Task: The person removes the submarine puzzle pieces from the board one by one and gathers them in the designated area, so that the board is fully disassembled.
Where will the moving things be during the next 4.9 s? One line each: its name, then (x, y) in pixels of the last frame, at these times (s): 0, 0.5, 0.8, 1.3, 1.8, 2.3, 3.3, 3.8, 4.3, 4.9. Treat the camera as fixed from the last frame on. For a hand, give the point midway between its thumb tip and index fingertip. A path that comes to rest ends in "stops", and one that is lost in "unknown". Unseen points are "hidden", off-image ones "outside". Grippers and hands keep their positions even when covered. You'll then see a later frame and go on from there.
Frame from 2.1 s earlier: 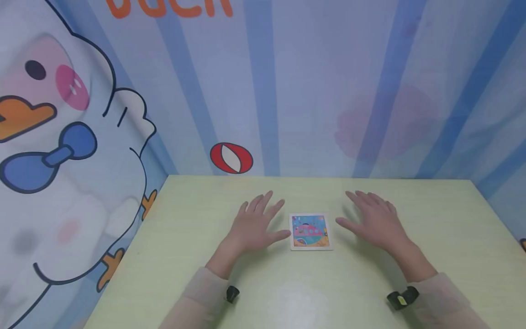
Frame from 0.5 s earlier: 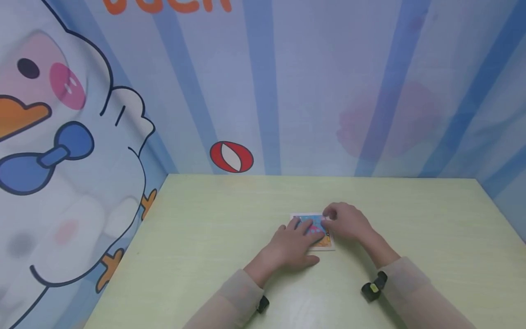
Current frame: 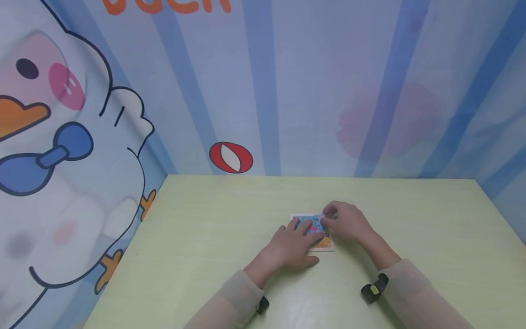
blue corner puzzle piece with pink spot: (321, 220) (328, 216) (350, 215) (383, 219) (391, 220) stops
left hand: (316, 239) (315, 239) (313, 236) (313, 235) (312, 234) (310, 233) stops
right hand: (318, 212) (326, 207) (347, 207) (377, 211) (386, 213) (384, 211) (323, 214) (313, 216) stops

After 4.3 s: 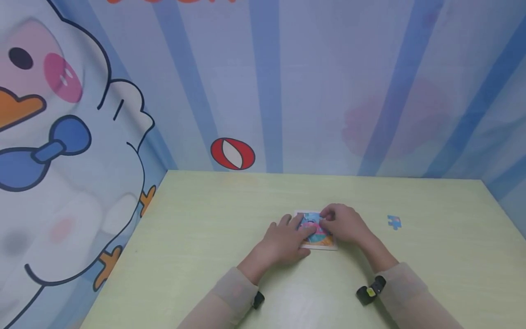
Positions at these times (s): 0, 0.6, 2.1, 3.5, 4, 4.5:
blue edge puzzle piece with two tabs: (314, 217) (314, 216) (366, 215) (371, 217) stops
right hand: (316, 215) (316, 213) (365, 212) (365, 208) (332, 214) (310, 218)

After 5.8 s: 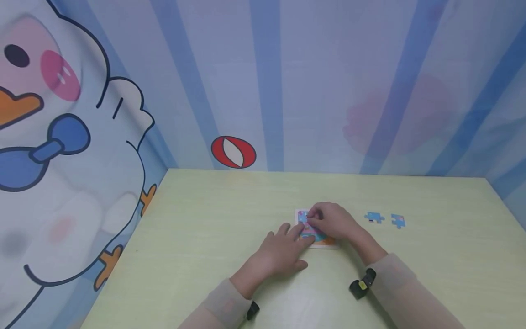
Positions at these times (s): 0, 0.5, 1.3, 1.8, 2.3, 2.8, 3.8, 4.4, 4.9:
blue and purple corner puzzle piece: (303, 217) (309, 215) (346, 215) (351, 216) stops
pink and blue puzzle piece with dark dot: (328, 228) (328, 228) (328, 228) (328, 228) (328, 228) (328, 228) (327, 227) (328, 227) (345, 225)
right hand: (305, 215) (309, 213) (343, 214) (348, 215) (350, 212) (333, 221) (325, 224) (326, 220) (343, 217)

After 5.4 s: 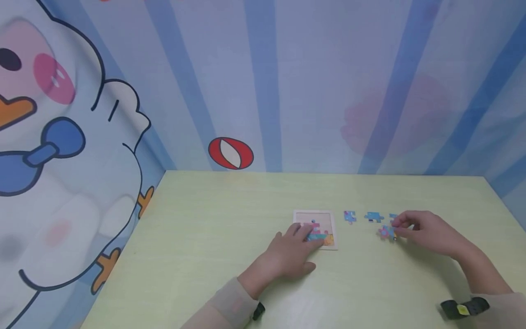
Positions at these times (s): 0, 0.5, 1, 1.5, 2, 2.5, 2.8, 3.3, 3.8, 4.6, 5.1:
pink and blue puzzle piece with dark dot: (387, 232) (398, 238) stops
pink submarine puzzle piece: (316, 228) (316, 228) (316, 228) (316, 228) (316, 228) (316, 228) (316, 228) (316, 228) (312, 227) (315, 224) (341, 227)
right hand: (381, 224) (391, 229) (390, 228) (382, 225) (362, 223) (337, 221) (322, 221) (309, 219) (309, 219) (313, 214) (337, 213)

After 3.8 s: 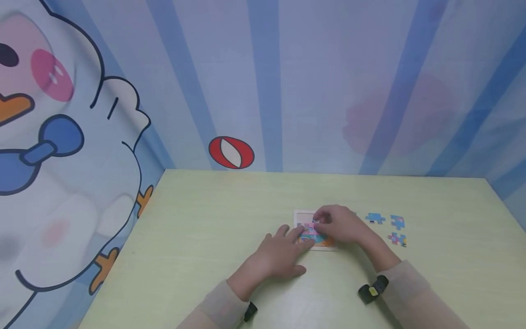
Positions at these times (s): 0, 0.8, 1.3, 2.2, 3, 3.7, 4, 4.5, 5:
pink submarine puzzle piece: (313, 228) (316, 225) (343, 228) (379, 234) stops
right hand: (310, 219) (313, 215) (338, 214) (371, 222) (368, 223) (343, 223) (330, 223) (310, 224) (303, 224)

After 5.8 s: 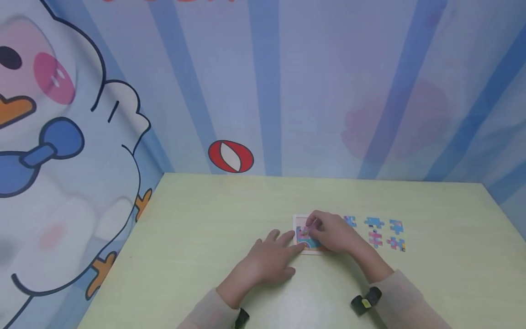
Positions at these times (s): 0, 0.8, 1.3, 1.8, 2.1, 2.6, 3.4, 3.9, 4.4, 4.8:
pink and blue edge puzzle piece: (303, 231) (331, 231) (349, 235) (351, 236) (350, 236) (350, 236) hidden hidden hidden hidden
right hand: (305, 224) (331, 222) (347, 227) (350, 228) (350, 228) (340, 230) (322, 236) (322, 237) (324, 233) (332, 229)

